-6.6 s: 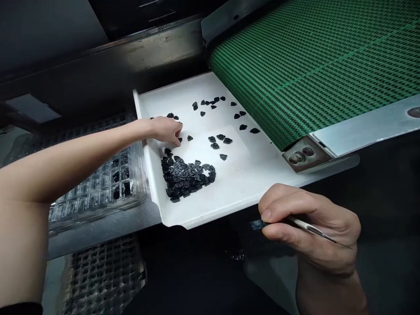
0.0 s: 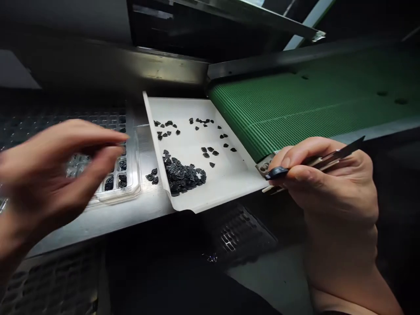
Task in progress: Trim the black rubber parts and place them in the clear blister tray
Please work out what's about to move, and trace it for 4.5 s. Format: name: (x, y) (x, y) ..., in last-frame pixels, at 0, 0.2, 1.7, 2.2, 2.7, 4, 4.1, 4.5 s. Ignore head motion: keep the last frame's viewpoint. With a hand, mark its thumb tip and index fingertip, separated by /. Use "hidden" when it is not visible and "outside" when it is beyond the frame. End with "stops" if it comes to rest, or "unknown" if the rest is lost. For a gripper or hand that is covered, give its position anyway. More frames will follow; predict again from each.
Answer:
metal trimming knife: (322, 163) (345, 180) hidden (370, 191) outside (184, 123) (184, 123) (181, 128)
black rubber part: (277, 173) (303, 179) hidden (325, 186) (366, 182) (166, 134) (166, 133) (161, 135)
handful of black rubber parts: hidden hidden hidden hidden (203, 112) (150, 137) stops
right hand: (287, 170)/(287, 166) (315, 175)/(312, 174) unknown

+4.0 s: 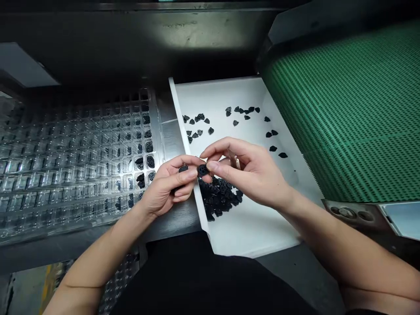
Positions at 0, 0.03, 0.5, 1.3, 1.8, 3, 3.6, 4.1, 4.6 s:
metal trimming knife: (230, 161) (230, 161) (223, 164) (206, 165) (205, 167) (214, 163) (207, 171) (203, 179) (204, 178)
black rubber part: (202, 170) (202, 169) (195, 168) (190, 166) (191, 167) (198, 180) (103, 102) hidden hidden
handful of black rubber parts: (181, 171) (181, 170) (178, 170) (175, 168) (175, 169) (177, 178) (89, 129) hidden hidden
left hand: (198, 171)/(202, 164) (197, 172)/(201, 163) (194, 170)/(195, 162) (188, 167)/(192, 161) (189, 167)/(192, 163) (194, 179)/(199, 174) (107, 104)/(106, 103) (101, 90)/(99, 93) (104, 87)/(112, 90)
right hand: (205, 164)/(203, 159) (205, 164)/(203, 158) (201, 168)/(196, 157) (205, 170)/(193, 155) (205, 170)/(194, 157) (207, 164)/(195, 160) (206, 169)/(193, 164) (201, 174)/(188, 173) (203, 173)/(190, 172)

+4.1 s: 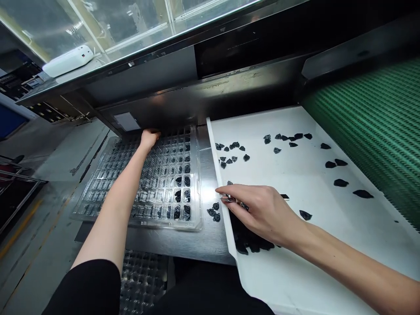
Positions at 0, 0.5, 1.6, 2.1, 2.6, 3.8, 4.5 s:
metal trimming knife: (231, 200) (232, 199) (273, 183) (266, 179) (251, 176) (248, 182) (249, 182)
black rubber part: hidden hidden (243, 173) (230, 173) (229, 171) (230, 176) (232, 178)
left hand: (162, 129)/(160, 130) (166, 128)/(169, 130) (238, 176)/(240, 173) (230, 176)/(235, 166) (227, 171)/(229, 168) (226, 176)/(230, 170) (228, 176)/(232, 173)
right hand: (230, 195)/(217, 193) (231, 194)/(218, 191) (244, 180)/(244, 175) (243, 179)/(239, 168) (242, 177)/(233, 162) (242, 182)/(231, 167) (244, 180)/(234, 168)

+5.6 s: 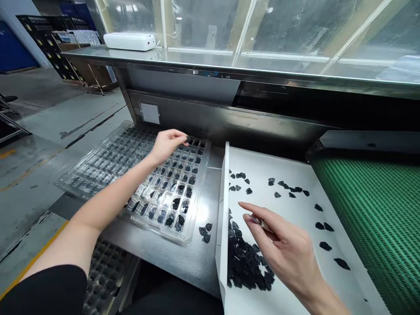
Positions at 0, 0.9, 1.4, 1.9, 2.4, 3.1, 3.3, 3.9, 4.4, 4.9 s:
metal trimming knife: (259, 221) (266, 227) (262, 224) (264, 230) (274, 223) (290, 212) (285, 213) (269, 216) stops
black rubber part: hidden hidden hidden (236, 215) (253, 207) (253, 204) (252, 203) (252, 205) (252, 206) (252, 208)
left hand: (187, 138)/(187, 139) (215, 145)/(220, 159) (259, 190)/(272, 198) (249, 190)/(265, 198) (249, 195)/(263, 200) (254, 207)/(257, 201) (253, 206)/(256, 199) (255, 209)/(252, 201) (254, 210)/(252, 203) (254, 211)/(252, 206)
right hand: (249, 218)/(240, 206) (252, 219)/(246, 208) (247, 217)/(242, 211) (247, 217)/(240, 213) (256, 209)/(252, 212) (272, 205)/(263, 201) (288, 209)/(268, 193) (264, 216)/(258, 195) (264, 218)/(256, 198) (267, 217)/(257, 200)

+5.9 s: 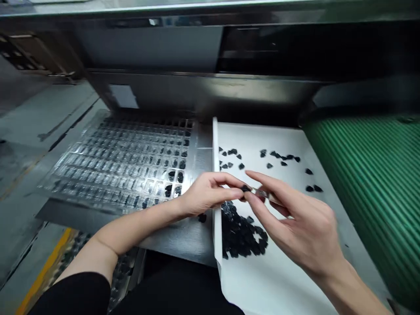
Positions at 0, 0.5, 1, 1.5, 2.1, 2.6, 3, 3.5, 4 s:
metal trimming knife: (261, 193) (248, 200) (242, 202) (252, 211) (235, 211) (270, 202) (283, 207) (305, 215) hidden
black rubber part: (245, 189) (153, 109) (145, 110) hidden hidden hidden hidden hidden hidden
black rubber part: hidden hidden hidden hidden (217, 204) (240, 189) (241, 192) hidden hidden
left hand: (248, 194)/(246, 189) (156, 110)/(157, 109) (151, 99)/(152, 104) (228, 161)/(249, 171) (223, 174)/(243, 166) (243, 202)/(244, 182) (241, 199)/(248, 188) (237, 187)/(236, 186) (241, 196)/(236, 204)
right hand: (250, 191)/(246, 173) (242, 196)/(233, 182) (238, 200)/(228, 190) (236, 203)/(230, 192) (219, 207)/(217, 202) (243, 190)/(243, 192) (241, 194)/(245, 201) (271, 202)/(259, 194) outside

